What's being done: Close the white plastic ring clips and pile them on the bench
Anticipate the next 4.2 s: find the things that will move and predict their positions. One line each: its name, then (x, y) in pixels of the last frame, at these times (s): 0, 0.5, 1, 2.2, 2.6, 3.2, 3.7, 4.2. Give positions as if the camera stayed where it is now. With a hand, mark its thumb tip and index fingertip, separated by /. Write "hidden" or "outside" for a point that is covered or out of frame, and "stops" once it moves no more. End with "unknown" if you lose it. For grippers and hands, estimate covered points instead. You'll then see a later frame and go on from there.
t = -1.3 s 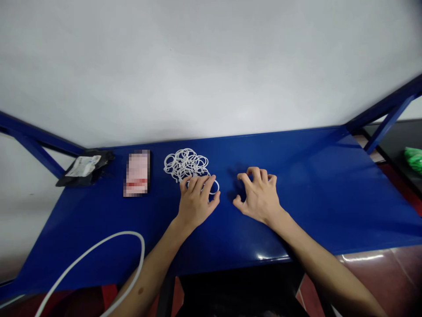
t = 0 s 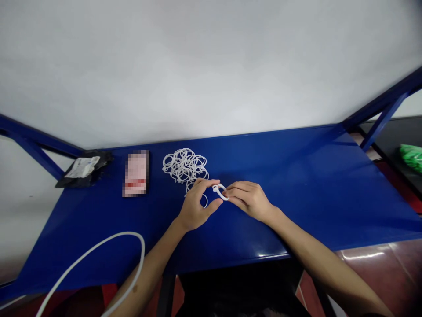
white plastic ring clip: (221, 193) (219, 190) (219, 192) (224, 194) (224, 192) (252, 172) stops
white plastic ring clip: hidden hidden hidden hidden hidden (201, 203) (216, 197) (224, 195)
left hand: (222, 197)/(220, 183) (220, 194)/(221, 180) (222, 195)/(224, 181) (220, 192)/(223, 193) (220, 193)/(224, 190) (196, 179)/(197, 177) (213, 187)/(215, 189) (221, 193)/(223, 192)
right hand: (227, 199)/(224, 197) (230, 196)/(223, 184) (230, 196)/(224, 191) (226, 192)/(226, 196) (226, 193)/(224, 194) (250, 168)/(251, 162) (225, 203)/(218, 198) (225, 194)/(226, 195)

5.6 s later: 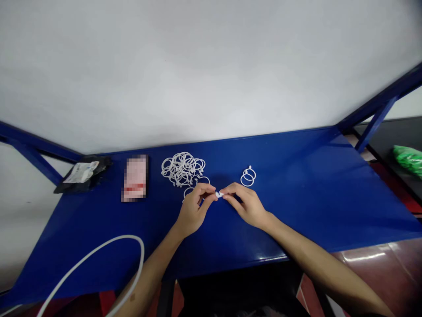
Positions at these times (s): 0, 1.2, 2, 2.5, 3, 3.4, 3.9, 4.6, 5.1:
white plastic ring clip: (219, 195) (259, 179) stops
white plastic ring clip: (203, 184) (223, 191) (224, 208) (223, 205) (246, 176) (246, 182) (246, 182) (246, 182) hidden
white plastic ring clip: hidden hidden hidden hidden (201, 207) (214, 202) (222, 194) (223, 208) (233, 185)
left hand: (214, 194)/(216, 192) (219, 197)/(223, 198) (220, 199)/(218, 197) (218, 197)/(214, 193) (204, 199)/(203, 200) (213, 195)/(215, 195) (216, 196)/(214, 186) (220, 202)/(216, 193) (204, 195)/(197, 191)
right hand: (226, 198)/(219, 195) (233, 182)/(230, 179) (223, 200)/(221, 202) (225, 199)/(221, 200) (247, 172)/(243, 167) (244, 175)/(239, 172) (228, 192)/(222, 184) (223, 201)/(221, 203) (234, 184)/(232, 182)

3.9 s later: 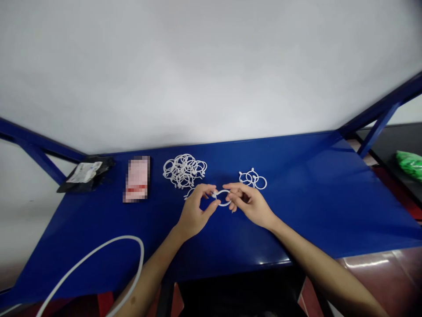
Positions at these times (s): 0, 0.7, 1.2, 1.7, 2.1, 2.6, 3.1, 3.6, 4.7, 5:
white plastic ring clip: (223, 197) (224, 211) (234, 188) (239, 184) (239, 184) (239, 184) hidden hidden hidden hidden
white plastic ring clip: hidden (192, 193) (194, 196) (225, 199) (227, 200) (225, 211) (246, 181) hidden hidden hidden
white plastic ring clip: hidden hidden hidden hidden hidden hidden hidden (194, 185) (222, 208) (223, 207)
left hand: (217, 198)/(215, 188) (221, 205)/(217, 196) (205, 198)/(198, 193) (220, 206)/(221, 208) (221, 203)/(216, 199) (218, 202)/(215, 200) (193, 186)/(193, 182) (197, 190)/(199, 187) (220, 206)/(216, 196) (221, 206)/(217, 198)
right hand: (229, 195)/(223, 187) (224, 204)/(222, 206) (235, 187)/(234, 185) (227, 194)/(224, 191) (228, 193)/(228, 192) (226, 205)/(225, 210) (243, 180)/(240, 178) (238, 184)/(235, 177) (223, 199)/(225, 200) (224, 198)/(221, 197)

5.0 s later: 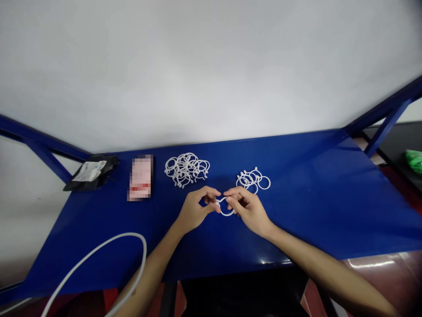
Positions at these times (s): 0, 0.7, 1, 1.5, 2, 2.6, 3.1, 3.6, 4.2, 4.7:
white plastic ring clip: (226, 207) (230, 201) (249, 182) hidden hidden hidden hidden hidden hidden hidden
white plastic ring clip: hidden hidden (191, 180) (227, 207) (229, 215) (225, 207) (223, 210) (239, 198) (239, 198) hidden
white plastic ring clip: hidden hidden hidden hidden hidden hidden hidden hidden (186, 178) (226, 203)
left hand: (224, 206)/(220, 197) (218, 194)/(213, 188) (203, 182)/(202, 177) (220, 204)/(223, 214) (219, 203)/(224, 206) (223, 201)/(220, 202) (223, 198)/(218, 198) (196, 176)/(197, 175) (198, 179)/(197, 179) (224, 202)/(220, 200)
right hand: (227, 198)/(224, 196) (231, 196)/(228, 196) (248, 178)/(243, 173) (230, 196)/(224, 188) (227, 205)/(224, 207) (227, 201)/(224, 197) (225, 205)/(221, 206) (243, 182)/(241, 168) (233, 192)/(229, 185) (229, 199)/(222, 190)

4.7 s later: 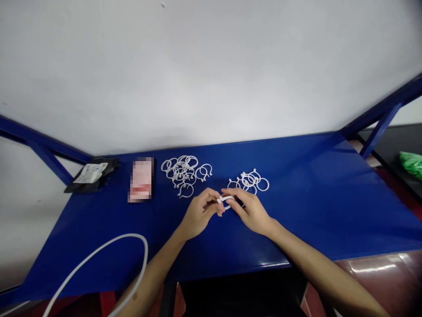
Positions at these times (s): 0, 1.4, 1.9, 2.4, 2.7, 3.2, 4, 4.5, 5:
white plastic ring clip: (226, 203) (228, 209) (226, 210) (227, 214) (231, 199) (238, 201) stops
white plastic ring clip: (201, 174) (201, 174) (201, 174) (201, 174) (201, 174) (223, 199) (227, 210) (244, 186) hidden
white plastic ring clip: (206, 170) (206, 170) (206, 170) (206, 170) (206, 170) (206, 170) (206, 170) (207, 169) (208, 185)
left hand: (223, 203)/(219, 201) (222, 199)/(219, 200) (224, 202)/(220, 198) (224, 203)/(218, 201) (217, 193)/(212, 181) (217, 197)/(219, 201) (224, 203)/(218, 201) (211, 185)/(212, 172) (212, 189)/(211, 188)
right hand: (228, 200)/(221, 191) (227, 202)/(225, 204) (227, 203)/(225, 206) (228, 208)/(223, 210) (233, 196)/(226, 193) (232, 198)/(225, 184) (228, 204)/(222, 203) (241, 183)/(237, 179) (244, 182)/(238, 178)

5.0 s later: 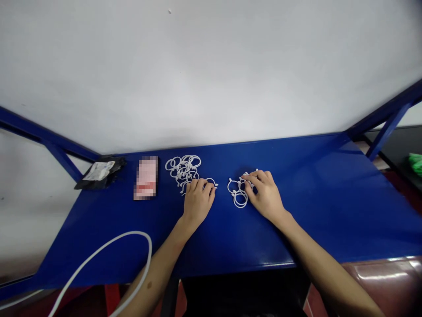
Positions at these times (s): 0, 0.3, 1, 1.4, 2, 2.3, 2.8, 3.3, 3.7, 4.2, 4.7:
white plastic ring clip: (210, 184) (230, 205) (234, 198) (230, 207) (247, 181) hidden hidden hidden hidden hidden hidden
white plastic ring clip: (189, 188) (189, 188) (189, 188) (189, 188) (188, 187) (209, 184) (227, 193) (229, 197) (230, 204) (228, 213) (245, 189)
left hand: (214, 188)/(214, 188) (222, 202)/(229, 209) (226, 200)/(225, 196) (226, 199)/(222, 201) (204, 187)/(197, 191) (213, 192)/(213, 192) (226, 201)/(228, 198) (223, 196)/(225, 196) (226, 202)/(224, 196) (226, 200)/(222, 199) (196, 184)/(196, 177)
right hand: (247, 181)/(241, 177) (239, 190)/(232, 183) (237, 190)/(231, 188) (230, 202)/(224, 198) (246, 182)/(239, 174) (242, 186)/(237, 180) (233, 193)/(231, 191) (236, 195)/(232, 186) (233, 198)/(230, 195) (229, 207)/(228, 210) (243, 184)/(241, 180)

